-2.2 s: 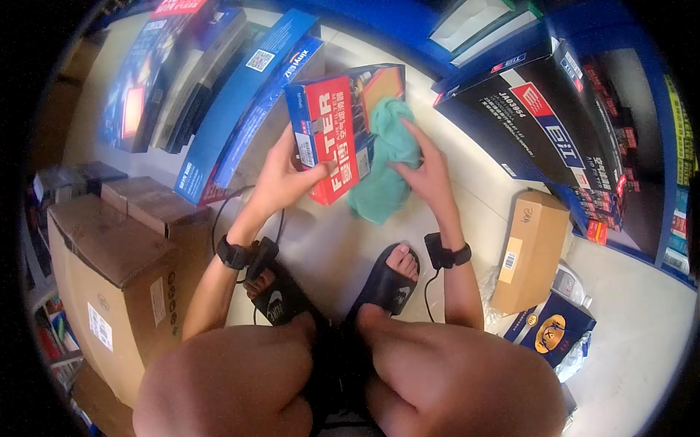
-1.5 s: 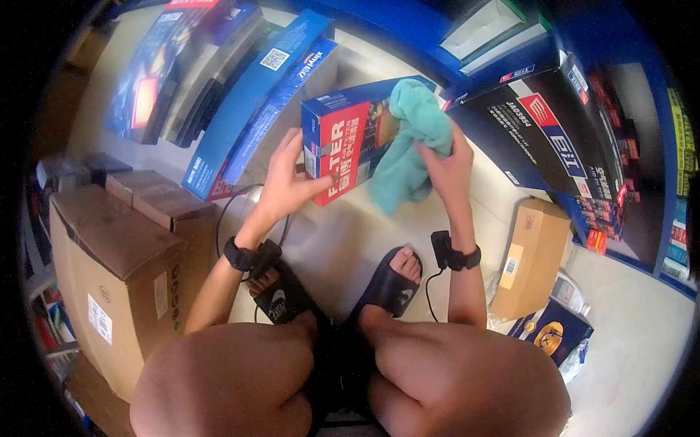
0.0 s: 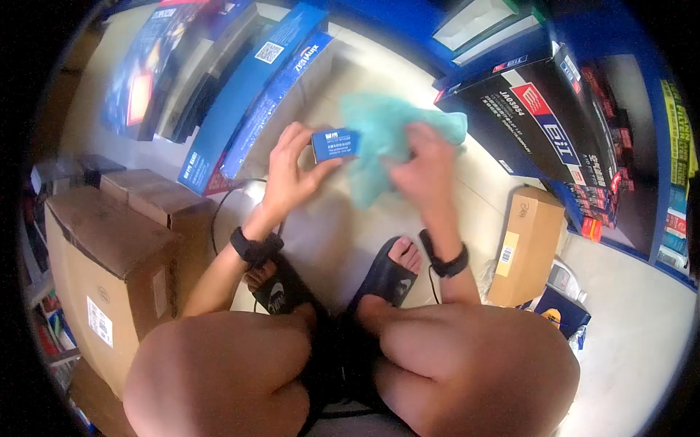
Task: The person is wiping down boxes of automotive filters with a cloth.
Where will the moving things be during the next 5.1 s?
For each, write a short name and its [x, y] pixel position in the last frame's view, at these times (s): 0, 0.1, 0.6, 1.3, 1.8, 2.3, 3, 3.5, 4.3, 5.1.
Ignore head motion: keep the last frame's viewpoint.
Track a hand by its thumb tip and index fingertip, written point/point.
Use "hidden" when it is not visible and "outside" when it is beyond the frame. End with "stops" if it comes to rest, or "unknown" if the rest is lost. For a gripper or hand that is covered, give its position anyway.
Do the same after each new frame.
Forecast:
red and blue filter box: [352, 142] [357, 142] [380, 140] [376, 148] [374, 145] [366, 151] [365, 151] [368, 138] [363, 154] [365, 151]
teal cloth: [388, 137] [355, 147] [431, 141] [431, 146] [427, 164] [401, 171] [417, 159] [359, 160] [399, 134] [395, 117]
left hand: [334, 157]/[325, 134] [324, 160]/[323, 135] [333, 163]/[327, 135] [298, 127]/[322, 158] [344, 171]/[338, 150] [349, 187]/[330, 148] [341, 190]/[322, 155] [334, 184]/[319, 153] [335, 161]/[329, 150] [332, 161]/[322, 144]
right hand: [375, 155]/[386, 131] [337, 166]/[343, 137] [434, 139]/[448, 125] [445, 141]/[454, 133] [433, 162]/[443, 150] [402, 163]/[416, 159] [431, 167]/[428, 133] [378, 174]/[372, 139] [407, 160]/[413, 127] [406, 134]/[407, 106]

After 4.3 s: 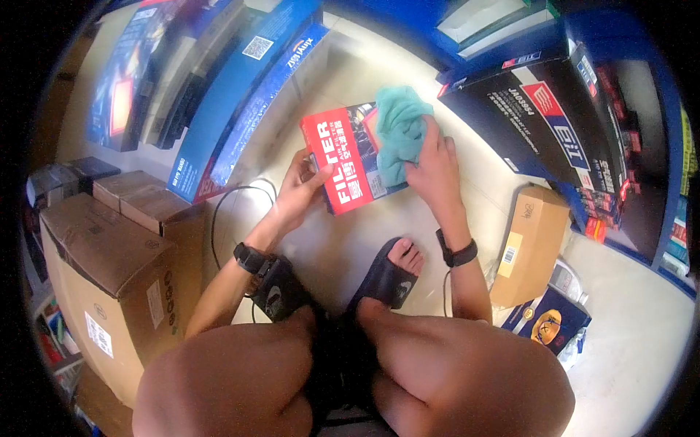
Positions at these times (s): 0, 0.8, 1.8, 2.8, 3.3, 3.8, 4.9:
red and blue filter box: [361, 153] [363, 150] [373, 161] [362, 123] [352, 127] [351, 137] [358, 116]
teal cloth: [400, 131] [396, 113] [414, 125] [433, 111] [422, 113] [417, 111] [417, 97]
left hand: [332, 161]/[325, 149] [328, 161]/[318, 142] [343, 170]/[332, 142] [314, 157]/[300, 110] [316, 152]/[297, 123] [317, 162]/[296, 140] [318, 142]/[297, 131]
right hand: [408, 159]/[416, 124] [408, 132]/[409, 102] [422, 138]/[423, 114] [440, 137]/[450, 101] [438, 134]/[453, 90] [423, 138]/[441, 93] [421, 113]/[433, 73]

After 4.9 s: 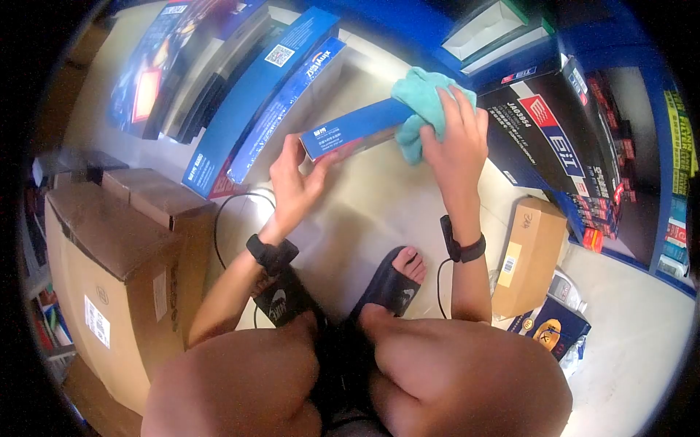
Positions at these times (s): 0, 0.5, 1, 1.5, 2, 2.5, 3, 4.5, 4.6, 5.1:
red and blue filter box: [370, 126] [413, 107] [370, 125] [342, 135] [377, 122] [375, 123] [386, 127] [333, 141] [387, 124] [376, 139]
teal cloth: [424, 109] [335, 134] [419, 106] [386, 112] [356, 120] [433, 97] [444, 108] [384, 113] [360, 128] [422, 116]
left hand: [331, 148]/[312, 136] [323, 160]/[314, 139] [332, 153]/[318, 136] [332, 155]/[317, 133] [328, 156]/[317, 139] [334, 154]/[318, 134] [330, 165]/[318, 140] [331, 161]/[319, 122] [324, 167]/[316, 128] [332, 175]/[321, 135]
right hand: [427, 124]/[439, 88] [337, 174]/[324, 139] [427, 134]/[421, 100] [412, 142]/[392, 113] [374, 161]/[352, 133] [456, 126]/[441, 90] [469, 128]/[462, 97] [389, 172]/[375, 122] [363, 187]/[344, 140] [432, 159]/[424, 114]

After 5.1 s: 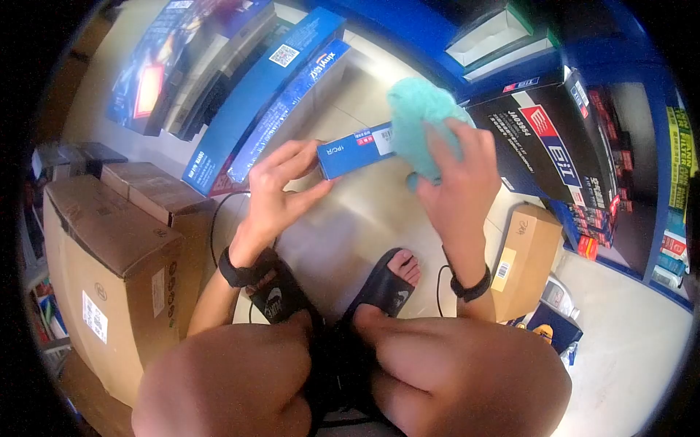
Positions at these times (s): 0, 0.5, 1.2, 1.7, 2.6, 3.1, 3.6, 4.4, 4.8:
red and blue filter box: [377, 144] [385, 143] [388, 138] [357, 150] [350, 118] [350, 118] [351, 123] [411, 165] [400, 153]
teal cloth: [423, 123] [438, 121] [360, 146] [402, 127] [420, 137] [423, 161] [408, 167] [501, 175] [446, 135]
left hand: [332, 178]/[323, 138] [330, 178]/[323, 141] [324, 178]/[322, 146] [324, 171]/[311, 118] [330, 166]/[331, 161] [328, 156]/[313, 141] [331, 158]/[308, 138] [344, 147]/[360, 162] [334, 146]/[349, 174]
right hand: [432, 166]/[426, 122] [444, 157]/[440, 113] [363, 194]/[350, 152] [414, 176]/[400, 121] [460, 166]/[460, 125] [449, 168]/[447, 130] [428, 175]/[418, 136] [509, 201]/[523, 166] [458, 179]/[446, 133]

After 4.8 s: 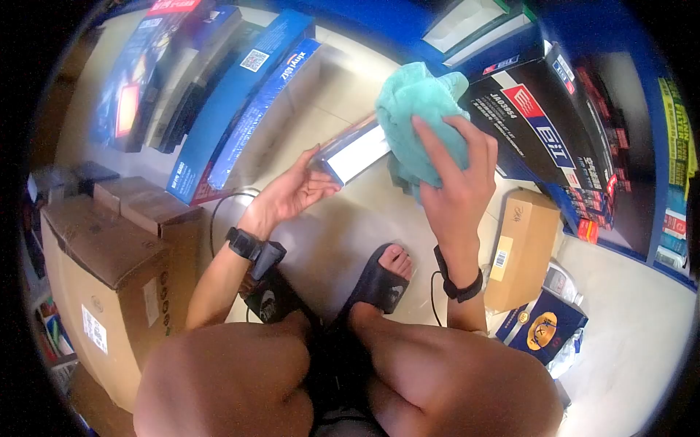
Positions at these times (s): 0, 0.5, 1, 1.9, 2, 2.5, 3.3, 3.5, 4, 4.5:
red and blue filter box: [366, 145] [344, 127] [355, 130] [355, 126] [361, 128] [383, 133] [366, 108] [355, 102] [309, 94] [299, 88]
teal cloth: [419, 122] [402, 106] [401, 91] [400, 83] [356, 113] [451, 120] [455, 168] [438, 162] [432, 162] [432, 165]
left hand: [314, 144]/[331, 172] [342, 173]/[322, 118] [332, 167]/[326, 129] [331, 162]/[323, 125] [323, 171]/[318, 135] [338, 179]/[340, 133] [324, 149]/[305, 116] [316, 146]/[293, 118] [284, 145]/[253, 131] [276, 142]/[236, 106]
right hand: [437, 168]/[417, 121] [415, 143]/[389, 95] [425, 118]/[404, 76] [410, 130]/[387, 92] [374, 169]/[339, 135] [470, 170]/[460, 130] [469, 183]/[471, 147] [443, 184]/[443, 152] [408, 179]/[417, 141] [418, 161]/[436, 126]

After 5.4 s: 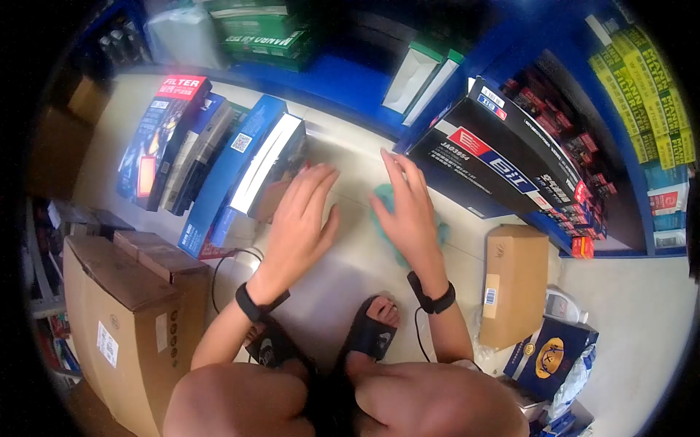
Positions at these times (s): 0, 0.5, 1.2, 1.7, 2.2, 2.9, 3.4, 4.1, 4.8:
teal cloth: [402, 224] [402, 224] [402, 224] [402, 224] [402, 224] [402, 224] [400, 218] [399, 197] [324, 191]
green and white filter box: [411, 76] [411, 76] [402, 67] [394, 67] [395, 60] [384, 88] [366, 123] [351, 186] [372, 153]
left hand: [331, 203]/[338, 166] [367, 106]/[377, 77] [377, 81]/[382, 60] [376, 87]/[375, 62] [395, 83]/[371, 52] [382, 145]/[347, 115] [354, 205]/[321, 171] [327, 251]/[303, 222] [328, 245]/[303, 212]
right hand: [373, 193]/[387, 147] [370, 119]/[405, 88] [391, 72]/[414, 78] [391, 78]/[404, 77] [402, 76]/[405, 75] [387, 152]/[396, 134] [390, 232]/[401, 200] [407, 220]/[411, 177] [334, 238]/[315, 208]

